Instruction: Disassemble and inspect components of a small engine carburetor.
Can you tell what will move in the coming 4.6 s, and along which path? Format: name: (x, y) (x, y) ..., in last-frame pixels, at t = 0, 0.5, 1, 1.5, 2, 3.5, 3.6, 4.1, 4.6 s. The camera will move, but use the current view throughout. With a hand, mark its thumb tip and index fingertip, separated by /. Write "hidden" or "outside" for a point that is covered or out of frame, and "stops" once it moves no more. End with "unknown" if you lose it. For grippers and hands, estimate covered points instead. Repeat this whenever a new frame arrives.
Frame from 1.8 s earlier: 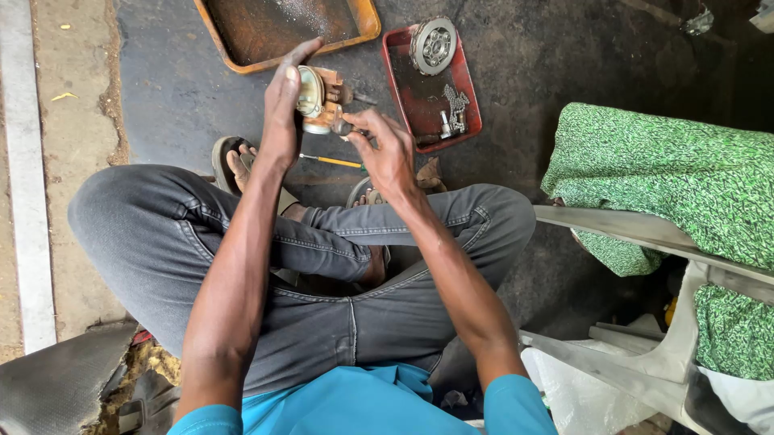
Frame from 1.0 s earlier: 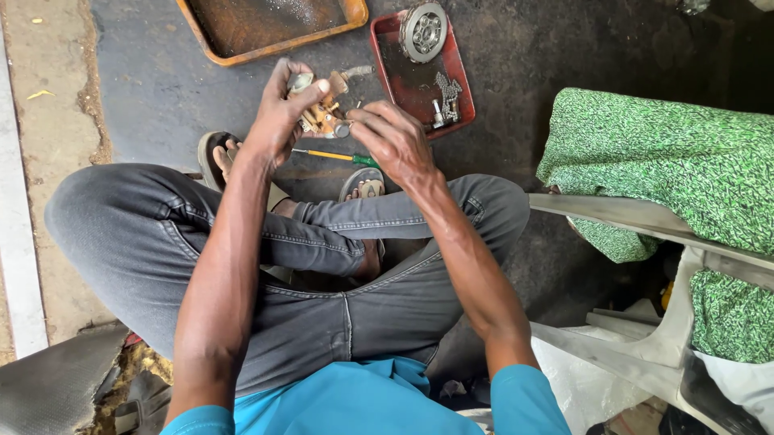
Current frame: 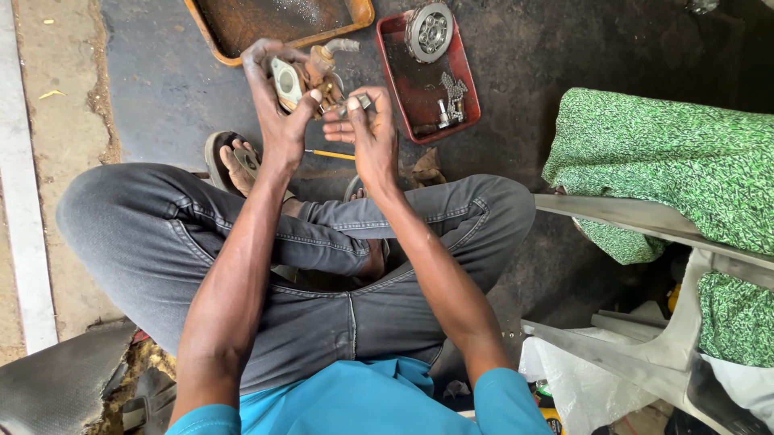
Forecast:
rusty metal carburetor: (307, 83) (325, 86) (316, 83) stops
left hand: (316, 94)/(281, 48) (332, 93)/(310, 72) (334, 94)/(296, 61) (336, 94)/(296, 61) (335, 94)/(293, 58) (333, 95)/(296, 58) (331, 96)/(295, 59) (340, 100)/(296, 61) (334, 111)/(292, 61)
right hand: (355, 101)/(353, 95) (366, 102)/(366, 93) (338, 119)/(357, 91) (339, 114)/(357, 93) (343, 110)/(357, 90) (348, 112)/(361, 93) (348, 114)/(361, 95) (347, 121)/(367, 99) (353, 109)/(366, 89)

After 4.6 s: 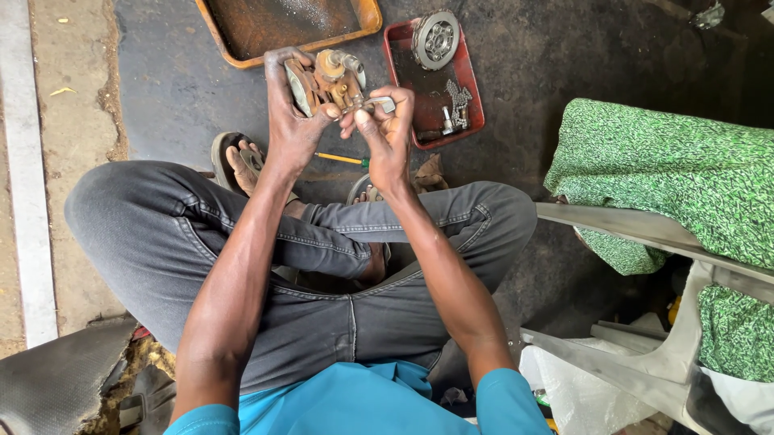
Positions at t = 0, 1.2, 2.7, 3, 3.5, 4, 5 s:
rusty metal carburetor: (325, 83) (326, 92) (316, 84) (329, 93) (342, 100) (346, 128) (346, 122)
left hand: (344, 113)/(302, 63) (367, 133)/(300, 72) (310, 102)/(292, 66) (309, 84)/(306, 68) (354, 93)/(333, 74) (351, 107)/(346, 106) (353, 106)/(358, 96)
right hand: (361, 111)/(375, 92) (357, 114)/(345, 110) (348, 123)/(376, 90) (363, 112)/(372, 87) (391, 95)/(385, 94) (383, 94)/(379, 105) (378, 111)/(381, 78)

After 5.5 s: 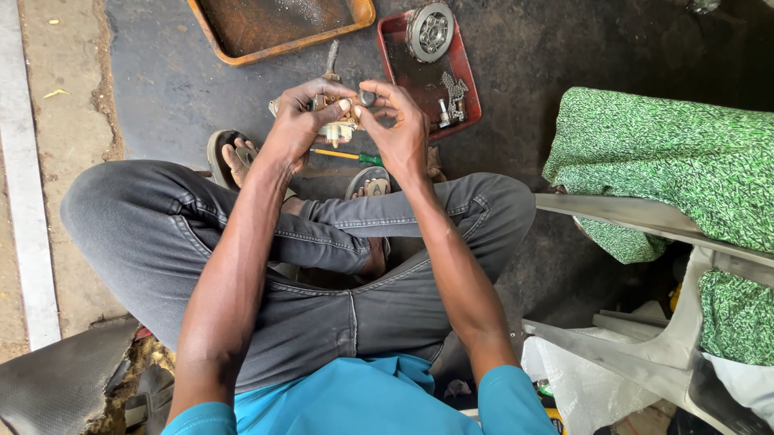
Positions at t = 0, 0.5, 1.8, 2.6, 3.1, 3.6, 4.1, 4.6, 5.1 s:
rusty metal carburetor: (339, 118) (340, 117) (343, 118) (342, 90) (345, 92) (346, 94) (347, 98) (341, 103) (342, 104)
left hand: (346, 107)/(350, 94) (350, 108)/(351, 100) (353, 116)/(352, 109) (339, 117)/(334, 91) (351, 126)/(331, 101) (355, 128)/(332, 105) (356, 121)/(346, 67) (365, 122)/(345, 58) (357, 124)/(347, 64)
right hand: (359, 110)/(365, 83) (361, 116)/(363, 87) (365, 123)/(369, 96) (354, 122)/(373, 76) (359, 116)/(381, 74) (363, 119)/(383, 80) (368, 125)/(387, 92) (361, 131)/(378, 101) (368, 134)/(379, 109)

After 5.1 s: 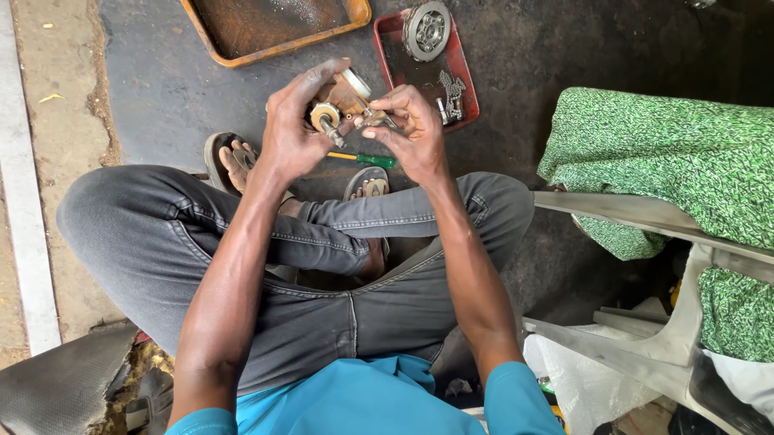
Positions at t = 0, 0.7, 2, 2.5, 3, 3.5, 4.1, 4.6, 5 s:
left hand: (354, 123)/(343, 63) (354, 122)/(342, 61) (344, 121)/(336, 59) (347, 118)/(335, 59) (341, 125)/(338, 64) stops
right hand: (366, 133)/(376, 108) (369, 126)/(375, 102) (376, 107)/(373, 93) (364, 118)/(370, 100) (391, 100)/(380, 92) (391, 100)/(378, 99) (383, 105)/(380, 100) (386, 104)/(377, 101) (383, 103)/(371, 102)

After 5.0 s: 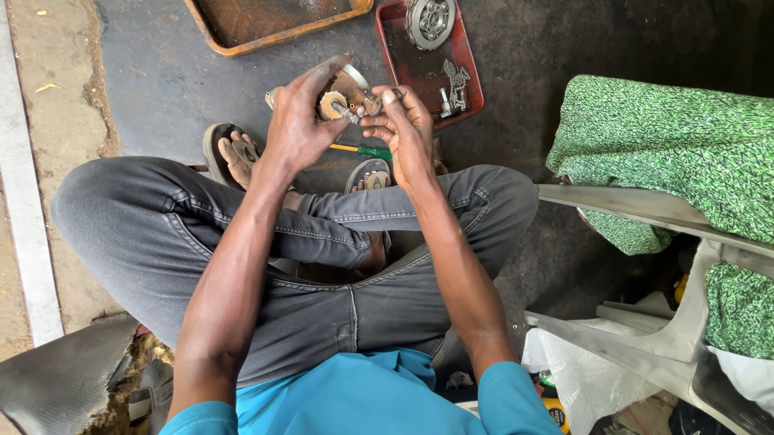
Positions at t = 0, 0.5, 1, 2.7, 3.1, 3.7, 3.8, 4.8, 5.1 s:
rusty metal carburetor: (342, 94) (339, 92) (340, 94) (225, 57) (225, 66) (268, 57) (268, 60) (318, 96) (323, 93)
brown cloth rag: (438, 160) (438, 160) (438, 160) (438, 160) (438, 160) (418, 169) (419, 170) (329, 121) (317, 116)
left hand: (345, 116)/(344, 54) (356, 118)/(336, 53) (357, 130)/(334, 56) (250, 57)/(212, 39) (210, 36)/(184, 30) (263, 50)/(238, 21) (212, 55)/(240, 23) (300, 65)/(300, 66) (306, 63)/(300, 62)
right hand: (390, 95)/(377, 93) (366, 109)/(368, 85) (365, 110)/(369, 84) (576, 270)/(570, 258) (468, 112)/(458, 105) (428, 154)/(425, 149) (440, 158)/(438, 149) (336, 83)/(330, 68) (333, 83)/(333, 71)

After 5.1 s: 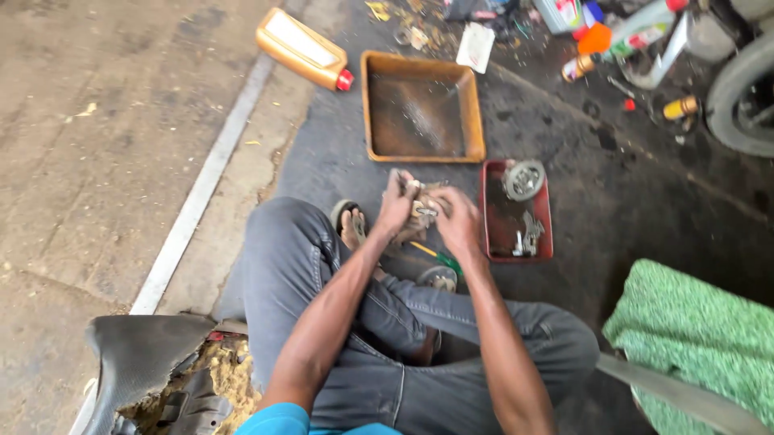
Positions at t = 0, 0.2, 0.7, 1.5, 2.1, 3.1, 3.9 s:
rusty metal carburetor: (422, 208) (411, 196) (397, 199) (400, 200) (399, 200) (389, 182) (400, 187)
brown cloth rag: (418, 224) (425, 210) (468, 229) (408, 220) (408, 213) (425, 230) (420, 234)
left hand: (415, 183)/(411, 181) (408, 176)/(404, 174) (389, 179)/(385, 180) (394, 175)/(392, 176) (393, 174)/(393, 178) (371, 158)/(375, 162) (359, 157)/(404, 164)
right hand: (435, 204)/(438, 196) (457, 193)/(465, 194) (505, 228)/(491, 217) (413, 213)/(422, 185) (415, 206)/(417, 186) (471, 233)/(467, 222) (431, 168)/(431, 160)

